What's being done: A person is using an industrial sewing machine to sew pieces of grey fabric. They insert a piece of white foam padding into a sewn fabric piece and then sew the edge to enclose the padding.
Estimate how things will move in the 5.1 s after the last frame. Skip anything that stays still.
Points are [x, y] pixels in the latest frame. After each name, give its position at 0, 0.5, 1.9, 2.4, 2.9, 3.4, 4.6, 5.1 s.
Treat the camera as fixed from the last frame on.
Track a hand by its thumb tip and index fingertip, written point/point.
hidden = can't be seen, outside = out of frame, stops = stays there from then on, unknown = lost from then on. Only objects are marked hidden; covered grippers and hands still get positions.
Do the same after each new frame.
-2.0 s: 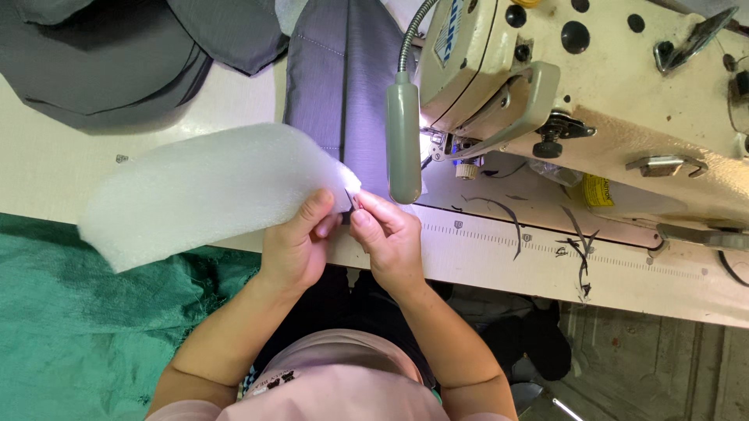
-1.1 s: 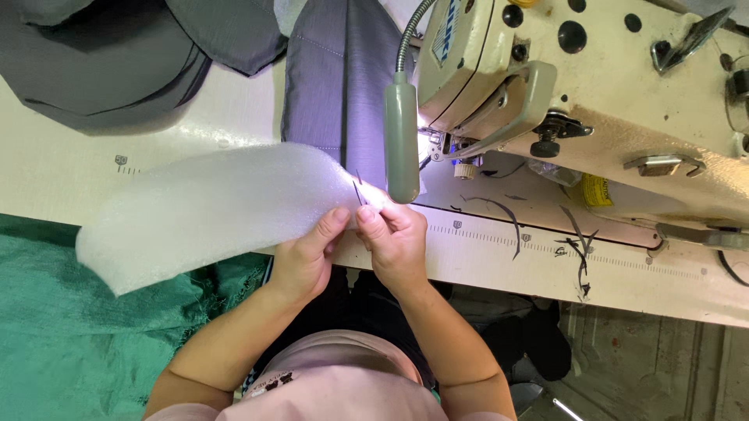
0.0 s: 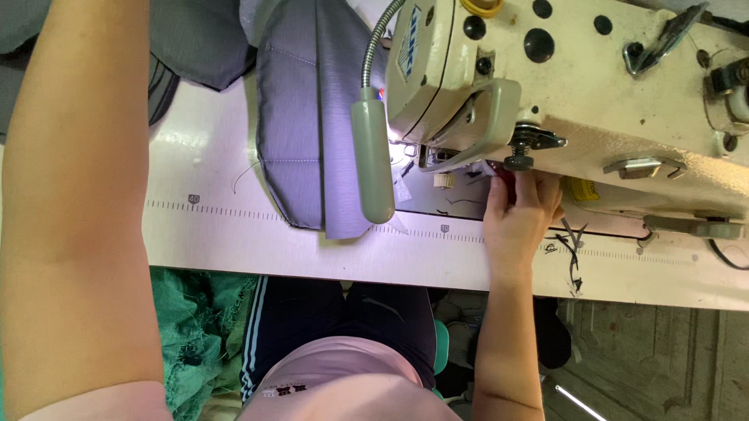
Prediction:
white foam padding: hidden hidden [357, 255] [349, 252] [336, 255] [331, 242] hidden hidden
sewn grey fabric piece: [318, 117] [318, 117] [317, 119] [314, 119] [315, 120] [308, 121] [307, 115] [298, 118]
right hand: [496, 176]/[512, 164] [467, 216]/[472, 203] [367, 192]/[362, 200] [359, 191]/[360, 187] [343, 241]/[329, 225] [351, 257]/[339, 234] [335, 184]/[343, 178] [336, 214]/[342, 216]

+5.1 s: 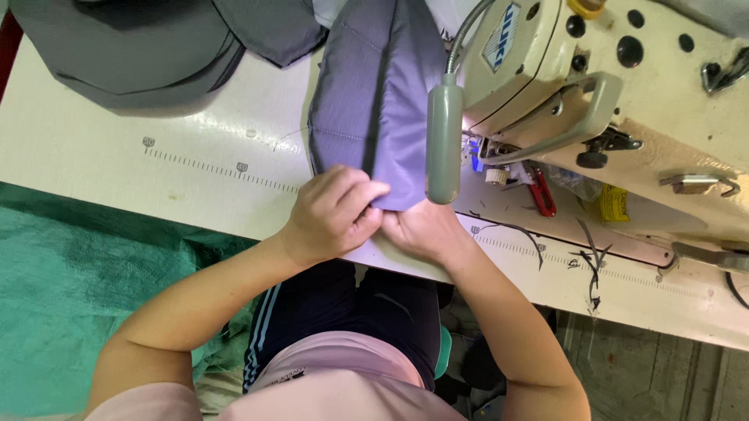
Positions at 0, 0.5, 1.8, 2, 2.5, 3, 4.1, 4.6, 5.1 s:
sewn grey fabric piece: [377, 99] [375, 108] [372, 81] [372, 78] [364, 79] [365, 75] [369, 71] [360, 68] [363, 67]
left hand: [374, 199]/[382, 188] [380, 212]/[389, 205] [409, 172]/[385, 168] [409, 188]/[388, 185] [391, 184]/[383, 178] [396, 187]/[381, 182] [414, 190]/[392, 190] [410, 181]/[407, 170] [420, 173]/[417, 170]
right hand: [379, 203]/[383, 205] [366, 200]/[372, 192] [387, 231]/[400, 214] [387, 230]/[398, 213] [387, 229]/[396, 209] [388, 230]/[396, 208] [386, 229]/[396, 198] [399, 217]/[405, 189] [399, 216]/[403, 189]

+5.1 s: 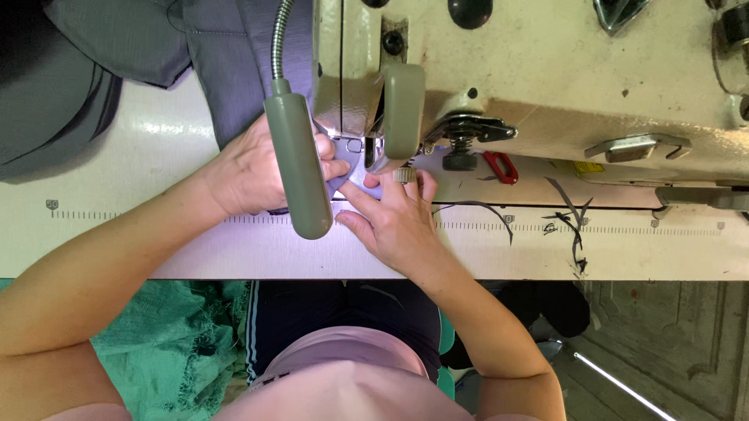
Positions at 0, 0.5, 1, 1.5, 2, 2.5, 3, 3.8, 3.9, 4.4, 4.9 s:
sewn grey fabric piece: [243, 64] [242, 62] [237, 57] [212, 51] [214, 48] [211, 63] [193, 67] [200, 66] [193, 62] [200, 76] [196, 80]
left hand: [337, 173]/[338, 169] [338, 171]/[309, 173] [335, 175]/[325, 175] [309, 184]/[343, 155] [310, 178]/[336, 157] [321, 189]/[342, 170] [324, 175]/[349, 162] [319, 179]/[335, 171] [316, 182]/[331, 173] [319, 164]/[337, 156] [344, 163]/[320, 144]
right hand: [342, 217]/[340, 186] [339, 215]/[336, 179] [347, 208]/[347, 181] [349, 194]/[365, 175] [361, 191]/[370, 178] [360, 193]/[379, 190] [363, 201]/[367, 192] [340, 219]/[343, 192] [339, 218]/[344, 192] [347, 199]/[354, 175] [360, 195]/[361, 184]

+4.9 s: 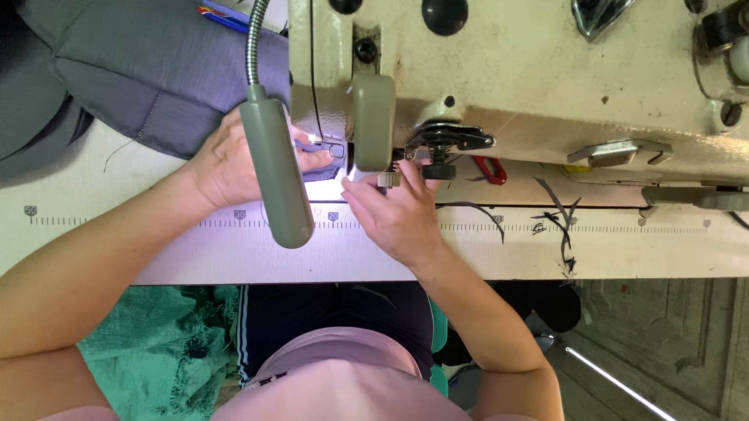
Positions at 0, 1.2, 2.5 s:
sewn grey fabric piece: [176, 82] [179, 98] [174, 109]
left hand: [331, 165]/[306, 146] [310, 149]/[303, 153] [322, 130]/[305, 134]
right hand: [348, 197]/[349, 186] [347, 193]/[356, 183] [348, 186]/[346, 168]

